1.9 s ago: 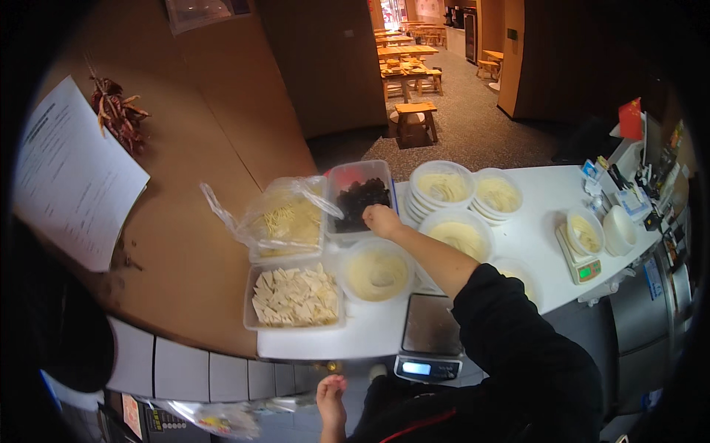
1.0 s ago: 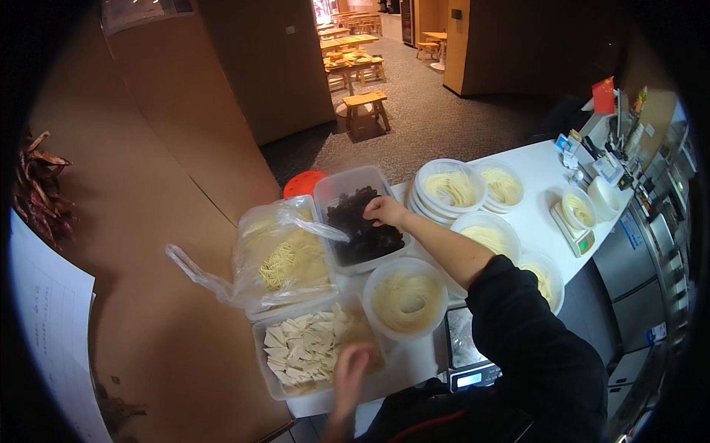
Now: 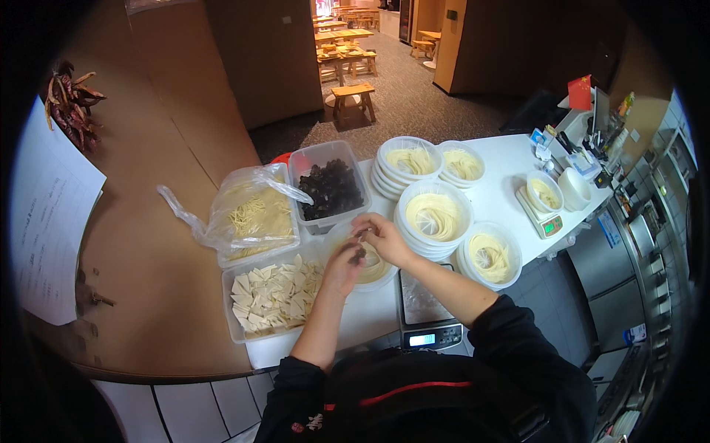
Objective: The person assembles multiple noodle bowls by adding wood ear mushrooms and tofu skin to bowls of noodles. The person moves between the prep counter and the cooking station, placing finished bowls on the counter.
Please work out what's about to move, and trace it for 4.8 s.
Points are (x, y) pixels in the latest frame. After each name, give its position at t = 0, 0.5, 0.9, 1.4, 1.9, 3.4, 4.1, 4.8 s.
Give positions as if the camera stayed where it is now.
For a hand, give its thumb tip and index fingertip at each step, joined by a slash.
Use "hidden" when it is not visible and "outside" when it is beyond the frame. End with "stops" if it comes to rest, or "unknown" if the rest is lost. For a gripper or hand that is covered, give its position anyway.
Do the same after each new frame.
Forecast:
dark wood ear mushroom pieces: (357, 254) (350, 247) (341, 250) (342, 252) (352, 256) (368, 258) hidden hidden
dark wood ear mushroom pieces: hidden hidden hidden hidden hidden (338, 252) (356, 251) (367, 254)
left hand: (354, 246)/(355, 239) (356, 245)/(356, 243) (354, 248)/(351, 244) (351, 250)/(353, 249) (342, 246)/(354, 242) (348, 253)/(345, 247) (358, 258)/(354, 253) (370, 260)/(359, 244)
right hand: (367, 237)/(355, 222) (366, 246)/(352, 227) (362, 247)/(357, 241) (371, 247)/(367, 238) (363, 260)/(359, 251) (368, 248)/(365, 246) (362, 254)/(362, 253) (368, 261)/(368, 255)

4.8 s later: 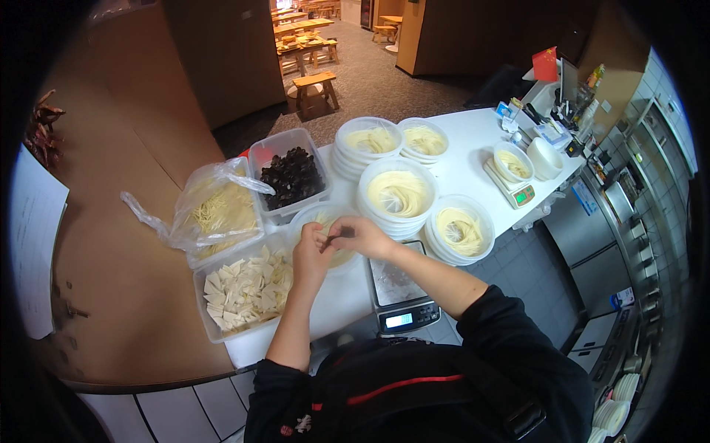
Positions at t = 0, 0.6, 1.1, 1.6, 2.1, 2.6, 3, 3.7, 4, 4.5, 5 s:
dark wood ear mushroom pieces: (332, 238) (341, 235) (393, 205) (394, 199) stops
dark wood ear mushroom pieces: hidden hidden hidden hidden (332, 199) (371, 217) (388, 222) (461, 232) (448, 229) (439, 221) (452, 230)
left hand: (335, 244)/(322, 228) (349, 238)/(342, 226) (280, 208)/(284, 207) (280, 195)/(275, 191) (327, 194)/(326, 194) (382, 214)/(380, 210) (397, 224)/(396, 217) (446, 235)/(444, 231) (439, 230)/(443, 215) (443, 222)/(449, 205) (292, 187)/(287, 178)
right hand: (333, 245)/(332, 238) (353, 227)/(353, 223) (388, 201)/(389, 193) (412, 205)/(409, 201) (348, 205)/(347, 189) (400, 218)/(398, 210) (416, 222)/(410, 217) (465, 231)/(463, 228) (463, 232)/(458, 223) (464, 214)/(454, 214) (479, 233)/(474, 239)

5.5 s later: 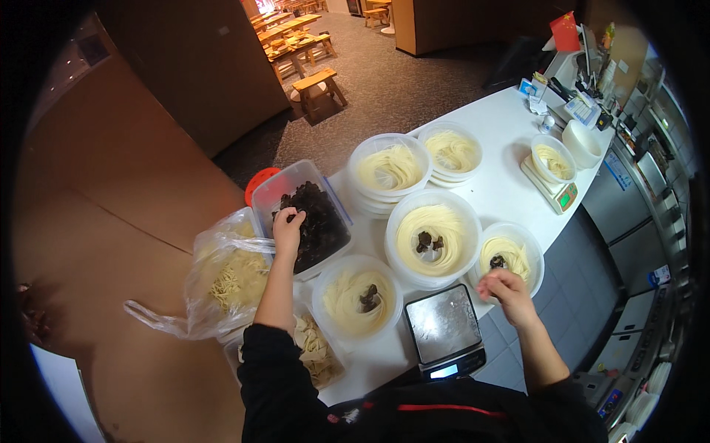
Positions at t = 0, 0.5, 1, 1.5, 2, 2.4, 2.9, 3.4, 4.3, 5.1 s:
dark wood ear mushroom pieces: (293, 217) (331, 265) (363, 277) (378, 273) (384, 275) (398, 163) (383, 171) stops
dark wood ear mushroom pieces: hidden hidden hidden hidden hidden hidden (303, 213) (318, 240) (319, 252) (340, 243)
left hand: (303, 213)/(298, 214) (331, 276)/(329, 266) (353, 287)/(349, 282) (369, 293)/(370, 288) (382, 285)/(386, 268) (315, 236)/(309, 221) (309, 214)/(303, 206) (316, 258)/(308, 243) (316, 267)/(306, 260) (332, 266)/(326, 259)
right hand: (489, 280)/(481, 286) (345, 257)/(332, 260) (367, 290)/(361, 279) (383, 269)/(380, 263) (382, 251)/(366, 263) (393, 142)/(388, 152) (389, 175)/(382, 177) (320, 252)/(317, 244) (325, 260)/(326, 253) (351, 234)/(352, 230)

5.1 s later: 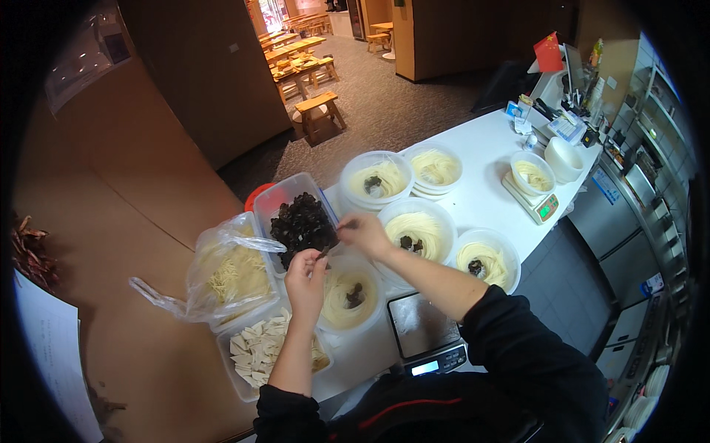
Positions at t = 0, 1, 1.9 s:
dark wood ear mushroom pieces: (331, 245) (429, 170) (429, 170)
left hand: (321, 259)/(317, 254) (284, 356)/(275, 347) (323, 366)/(319, 359)
right hand: (340, 234)/(341, 231) (424, 147)/(427, 143) (256, 363)/(243, 354)

